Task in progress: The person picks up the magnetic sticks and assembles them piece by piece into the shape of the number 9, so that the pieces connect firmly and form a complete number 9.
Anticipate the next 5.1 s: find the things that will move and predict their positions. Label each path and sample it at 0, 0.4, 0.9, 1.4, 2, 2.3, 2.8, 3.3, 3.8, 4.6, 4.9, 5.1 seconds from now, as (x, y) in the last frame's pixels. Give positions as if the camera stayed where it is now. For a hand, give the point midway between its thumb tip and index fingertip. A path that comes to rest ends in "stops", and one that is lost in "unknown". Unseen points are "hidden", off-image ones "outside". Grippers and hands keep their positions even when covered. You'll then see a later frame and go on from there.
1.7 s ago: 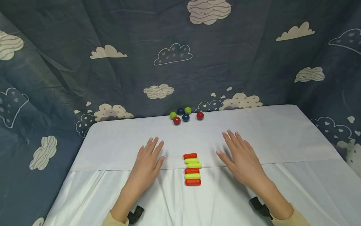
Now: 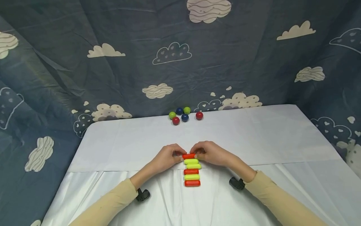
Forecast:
red magnetic stick: (190, 156) (189, 155) (188, 149) (187, 142) stops
red magnetic ball: (199, 116) (199, 116) (199, 116) (199, 116) (199, 116) (199, 116) (199, 115) (199, 115) (203, 119) (199, 138) stops
left hand: (190, 156) (190, 155) (189, 148) (188, 142) stops
right hand: (198, 155) (198, 154) (196, 147) (196, 141) (199, 135) (207, 123) (206, 114) (203, 115) (207, 121) (203, 138) (202, 140) (201, 141)

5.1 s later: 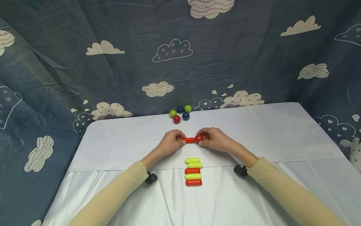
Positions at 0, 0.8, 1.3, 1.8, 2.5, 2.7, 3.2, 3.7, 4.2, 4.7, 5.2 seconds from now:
red magnetic ball: (177, 119) (177, 119) (177, 119) (177, 119) (176, 125) (177, 129) (175, 139) (178, 141) stops
left hand: (190, 140) (191, 139) (187, 131) (183, 120) (183, 125) (183, 129) (182, 139) stops

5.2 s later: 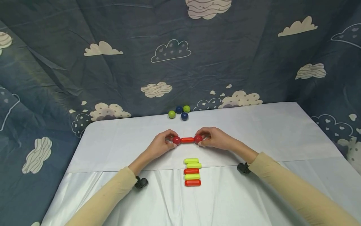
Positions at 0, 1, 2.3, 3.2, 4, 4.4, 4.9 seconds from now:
yellow magnetic stick: (191, 161) (191, 161) (190, 157) (177, 151) stops
left hand: (183, 141) (184, 139) (195, 157) (182, 150) (182, 149) (182, 148) (176, 134)

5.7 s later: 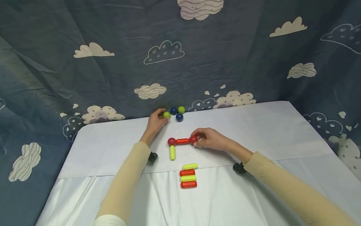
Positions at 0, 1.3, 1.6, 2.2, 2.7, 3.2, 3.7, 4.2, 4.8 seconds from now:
green magnetic ball: (166, 116) (165, 150) (169, 165) (171, 164) stops
left hand: (173, 114) (171, 150) (175, 164) (176, 165) (176, 163) stops
right hand: (198, 141) (197, 141) (197, 140) (198, 139) (185, 145) (178, 153) stops

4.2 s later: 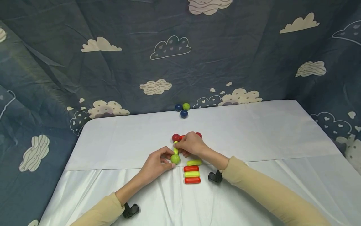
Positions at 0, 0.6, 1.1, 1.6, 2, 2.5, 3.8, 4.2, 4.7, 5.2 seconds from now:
yellow magnetic stick: (194, 163) (194, 163) (194, 163) (194, 162) (192, 156) (188, 157) stops
right hand: (182, 148) (182, 148) (193, 150) (202, 162) (201, 157) (196, 158) stops

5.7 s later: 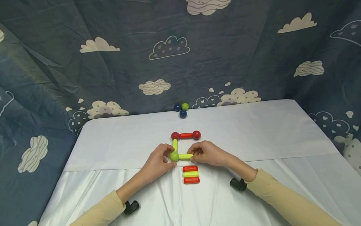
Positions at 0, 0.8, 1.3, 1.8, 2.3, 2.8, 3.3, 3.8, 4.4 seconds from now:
red magnetic stick: (190, 168) (190, 168) (190, 168) (190, 168) (190, 168) (190, 169) (198, 154) (200, 148) (197, 145)
left hand: (181, 156) (190, 156) stops
right hand: (195, 157) (195, 156) (198, 151) (201, 152) (197, 167) (195, 168) (202, 155) (206, 147) (202, 145)

